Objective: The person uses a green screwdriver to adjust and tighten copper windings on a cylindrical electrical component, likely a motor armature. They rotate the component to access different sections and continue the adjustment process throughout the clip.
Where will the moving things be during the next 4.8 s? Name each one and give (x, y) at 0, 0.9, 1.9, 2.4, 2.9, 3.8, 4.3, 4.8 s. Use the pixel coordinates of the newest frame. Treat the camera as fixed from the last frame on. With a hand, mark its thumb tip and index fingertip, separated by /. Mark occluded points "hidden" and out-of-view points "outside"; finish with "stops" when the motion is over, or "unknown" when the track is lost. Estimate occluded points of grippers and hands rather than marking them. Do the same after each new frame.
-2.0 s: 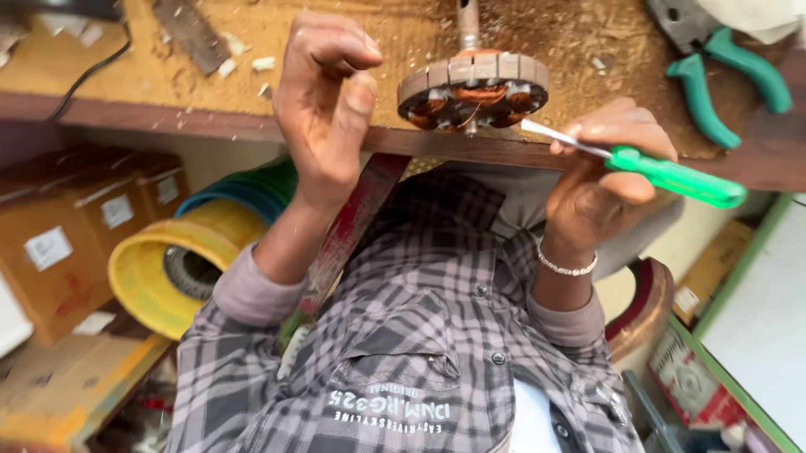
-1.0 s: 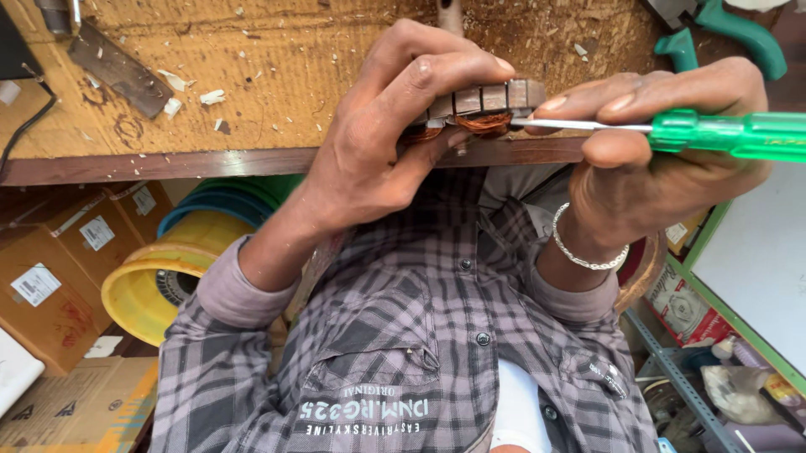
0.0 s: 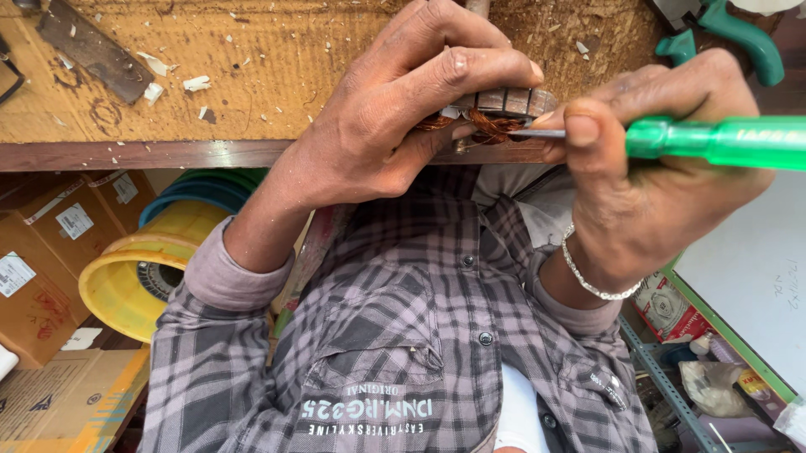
round motor armature with copper windings: (486, 109) (478, 108) (483, 109) (489, 104) (506, 101) (486, 117) (483, 112) (482, 120)
green-handled screwdriver: (680, 138) (588, 257) (591, 226) (596, 192) (621, 170) (538, 232) (594, 178) (546, 241)
left hand: (458, 118)/(511, 78) (460, 123)/(498, 71) (454, 127)/(501, 69) (465, 120)/(515, 66) (467, 118)/(535, 64) (472, 129)/(518, 80) (442, 127)/(495, 84) (448, 128)/(495, 83)
right hand: (581, 103)/(615, 123) (514, 192)/(569, 183) (508, 185)/(554, 160) (555, 167)/(527, 139) (587, 152)/(540, 145) (504, 168)/(519, 147) (553, 140)/(527, 137) (509, 173)/(516, 161)

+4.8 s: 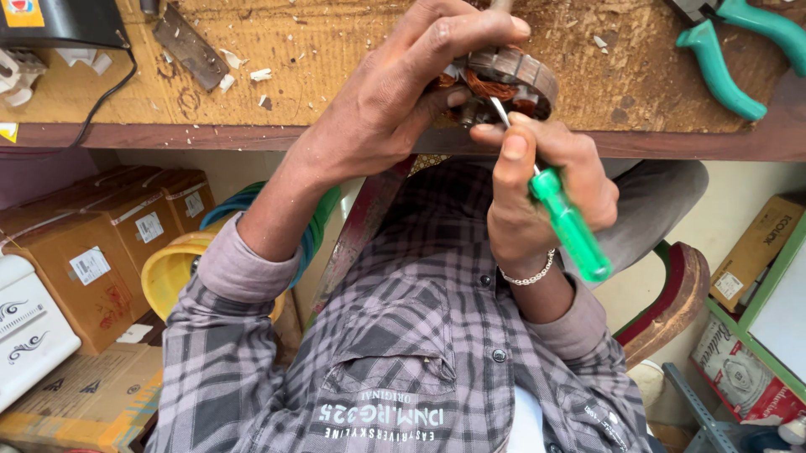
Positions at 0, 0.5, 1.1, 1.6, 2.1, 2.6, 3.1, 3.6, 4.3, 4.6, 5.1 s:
round motor armature with copper windings: (491, 82) (499, 78) (567, 91) (555, 97) (526, 77) (497, 56) (494, 58) (507, 54) (503, 50) stops
green-handled screwdriver: (552, 196) (558, 186) (539, 194) (586, 226) (703, 206) (751, 188) (690, 134) (672, 107) (654, 116) (650, 118) (674, 120)
left hand: (464, 99)/(496, 34) (441, 113)/(442, 6) (515, 99)/(559, 38) (492, 86)/(568, 23) unknown
right hand: (513, 125)/(523, 121) (519, 117)/(533, 112) (505, 117)/(529, 119) (551, 178)/(548, 155) (674, 176)/(685, 162) (701, 183)/(712, 151) (630, 126)/(635, 103) (622, 107)/(610, 93) (585, 109)/(593, 91) (568, 106)/(586, 89) (579, 110)/(607, 85)

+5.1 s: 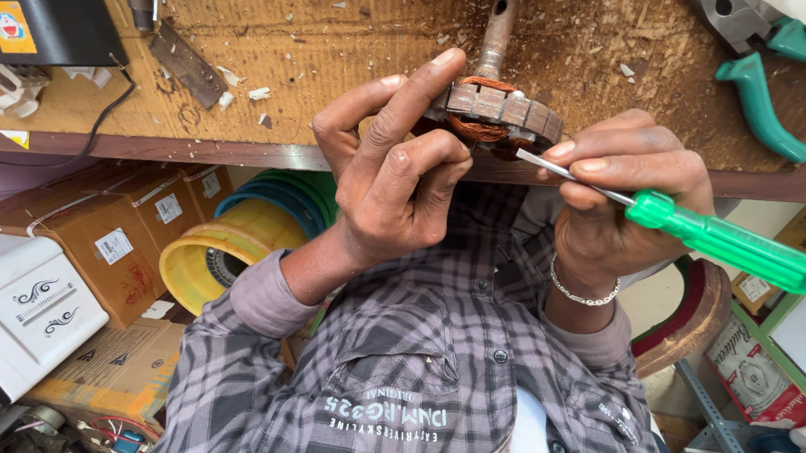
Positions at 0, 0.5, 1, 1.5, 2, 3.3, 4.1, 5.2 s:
round motor armature with copper windings: (486, 113) (489, 116) (488, 113) (488, 108) (487, 115) (482, 119) (480, 131) hidden
green-handled screwdriver: (667, 218) (677, 202) (669, 191) (658, 174) (614, 241) (581, 247) (588, 237) (559, 260)
left hand: (482, 152)/(452, 144) (477, 146)/(451, 137) (477, 145)/(451, 137) (476, 147)/(452, 136) (475, 143)/(452, 137) (470, 156)/(451, 143) (453, 130)/(418, 147) unknown
right hand: (563, 196)/(600, 162) (578, 185)/(607, 151) (569, 167)/(595, 150) (544, 140)/(575, 136) (518, 166)/(554, 169) (503, 175)/(541, 166) (534, 195)/(558, 179) (501, 199)/(532, 185)

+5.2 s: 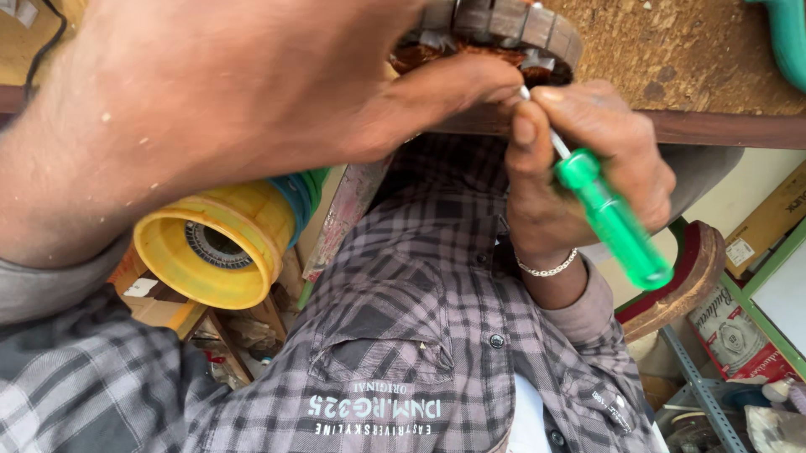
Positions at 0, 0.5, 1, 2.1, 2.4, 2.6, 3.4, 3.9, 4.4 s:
round motor armature with copper windings: hidden (537, 34) (475, 35) (487, 30) (488, 28) (488, 30) (501, 30) (499, 34) (501, 41)
green-handled screwdriver: (586, 184) (579, 176) (590, 172) (648, 133) (648, 133) (643, 138) (601, 164) (617, 134) (609, 129)
right hand: (516, 111)/(553, 96) (519, 100)/(551, 91) (516, 108)/(554, 90) (557, 95)/(583, 69) (554, 86)/(578, 67) (548, 86)/(571, 66) (529, 94)/(544, 82) (546, 83)/(536, 84) (565, 104)/(539, 93)

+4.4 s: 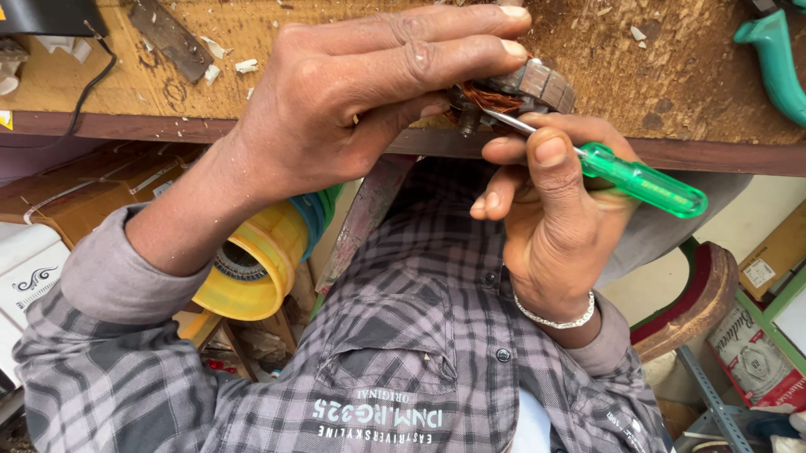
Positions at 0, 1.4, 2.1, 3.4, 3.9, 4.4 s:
round motor armature with copper windings: (501, 91) (485, 78) (482, 79) (477, 90) (501, 99) (488, 80)
green-handled screwdriver: (602, 165) (515, 213) (568, 192) (723, 220) (703, 22) (684, 22)
left hand: (439, 102)/(490, 56) (422, 89)/outside (424, 97)/outside (427, 103)/outside (460, 110)/(507, 75) (451, 91)/(443, 67)
right hand: (561, 142)/(539, 131) (478, 137)/(502, 122) (531, 147)/(521, 133) (657, 172)/(646, 170) (682, 63)/(695, 61) (729, 81)/(721, 76)

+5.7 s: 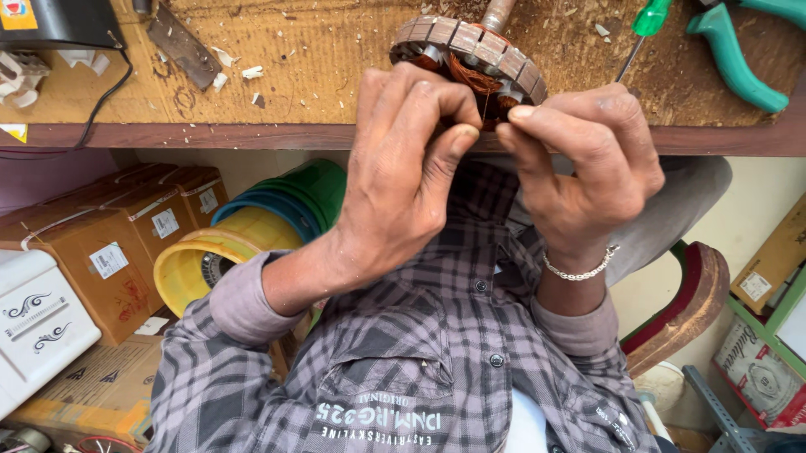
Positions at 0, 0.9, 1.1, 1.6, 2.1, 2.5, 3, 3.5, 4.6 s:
round motor armature with copper windings: (469, 68) (503, 79) (499, 77) (459, 66) (455, 87) (449, 122) (452, 125) (455, 60) (458, 52)
green-handled screwdriver: (650, 23) (650, 23) (650, 23) (650, 23) (650, 23) (650, 23) (650, 23) outside (532, 185)
left hand: (478, 125)/(460, 122) (471, 99)/(489, 33) (456, 97)/(471, 27) (422, 76)/(429, 6) (448, 118)/outside (433, 158)/(440, 77) (451, 155)/(451, 92) (458, 101)/(446, 0) (463, 86)/outside
right hand: (494, 119)/(530, 107) (540, 100)/(562, 100) (546, 109)/(567, 112) (482, 140)/(556, 81) (476, 134)/(527, 66) (470, 147)/(514, 96) (617, 96)/(646, 47) (662, 18)/outside (502, 128)/(537, 136)

